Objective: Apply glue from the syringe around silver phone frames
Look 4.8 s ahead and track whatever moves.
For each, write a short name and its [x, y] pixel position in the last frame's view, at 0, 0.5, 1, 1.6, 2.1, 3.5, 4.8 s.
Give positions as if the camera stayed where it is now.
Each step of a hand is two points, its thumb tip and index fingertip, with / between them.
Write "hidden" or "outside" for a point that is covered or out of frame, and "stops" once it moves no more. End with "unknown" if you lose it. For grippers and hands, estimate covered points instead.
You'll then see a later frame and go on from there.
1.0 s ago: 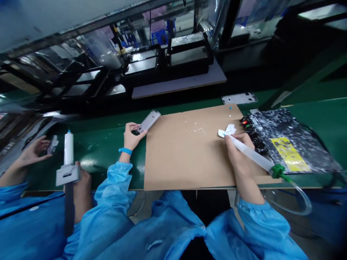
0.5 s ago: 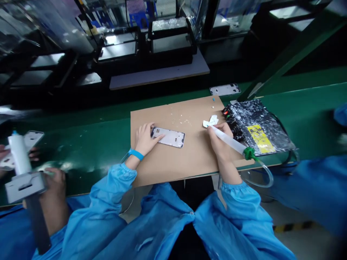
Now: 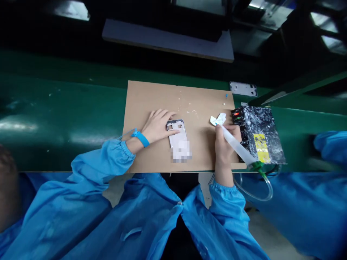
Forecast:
translucent glue syringe with green cap: [239, 148] [214, 140] [209, 141] stops
silver phone frame: [178, 139] [179, 150] stops
left hand: [177, 131]/[175, 116] [179, 136]/[182, 122] stops
right hand: [218, 126]/[222, 130] [183, 130]/[190, 133] [180, 130]/[187, 134] [180, 130]/[187, 133] [180, 130]/[187, 134] [181, 130]/[189, 134] [182, 130]/[190, 134]

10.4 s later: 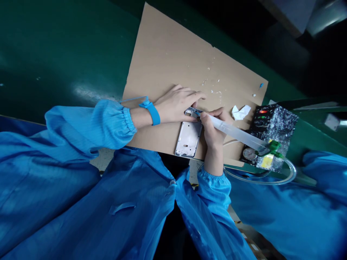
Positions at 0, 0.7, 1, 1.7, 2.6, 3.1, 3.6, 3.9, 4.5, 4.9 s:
translucent glue syringe with green cap: [235, 132] [234, 132] [234, 132] [235, 133] [254, 150] [252, 152] [256, 154] [243, 146] stops
silver phone frame: [189, 133] [189, 133] [189, 133] [188, 134] [182, 131] [194, 1] stops
silver phone frame: hidden hidden hidden hidden hidden hidden hidden outside outside [198, 69]
left hand: [196, 117]/[204, 102] [195, 117]/[204, 102] [196, 117]/[205, 102] [196, 117]/[204, 102] [189, 162]/[206, 141] [190, 90]/[196, 72] [155, 32]/[151, 6] outside outside [162, 74]/[155, 30]
right hand: [202, 112]/[206, 120] [202, 111]/[206, 119] [202, 111]/[206, 118] [203, 111]/[206, 118] [253, 117]/[240, 123] [253, 117]/[240, 122] [258, 121]/[245, 125] [247, 125]/[242, 127] [242, 126]/[240, 130] [243, 126]/[240, 131]

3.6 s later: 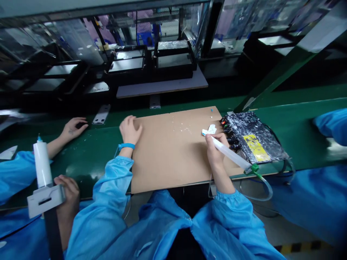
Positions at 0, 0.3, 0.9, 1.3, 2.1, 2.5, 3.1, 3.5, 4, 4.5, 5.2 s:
translucent glue syringe with green cap: [230, 154] [225, 153] [225, 155] [227, 154] [214, 148] [204, 148] stops
silver phone frame: [101, 114] [107, 113] [103, 111] [153, 131] [179, 159] [176, 159] stops
left hand: [140, 125]/[136, 118] [116, 117]/[98, 114] [109, 115]/[95, 114] [148, 139]/[139, 125] [182, 159]/[182, 138] stops
right hand: [207, 134]/[210, 139] [211, 138]/[214, 140] [211, 140]/[214, 143] [212, 140]/[215, 143] [188, 142]/[196, 146] [179, 144]/[187, 147] stops

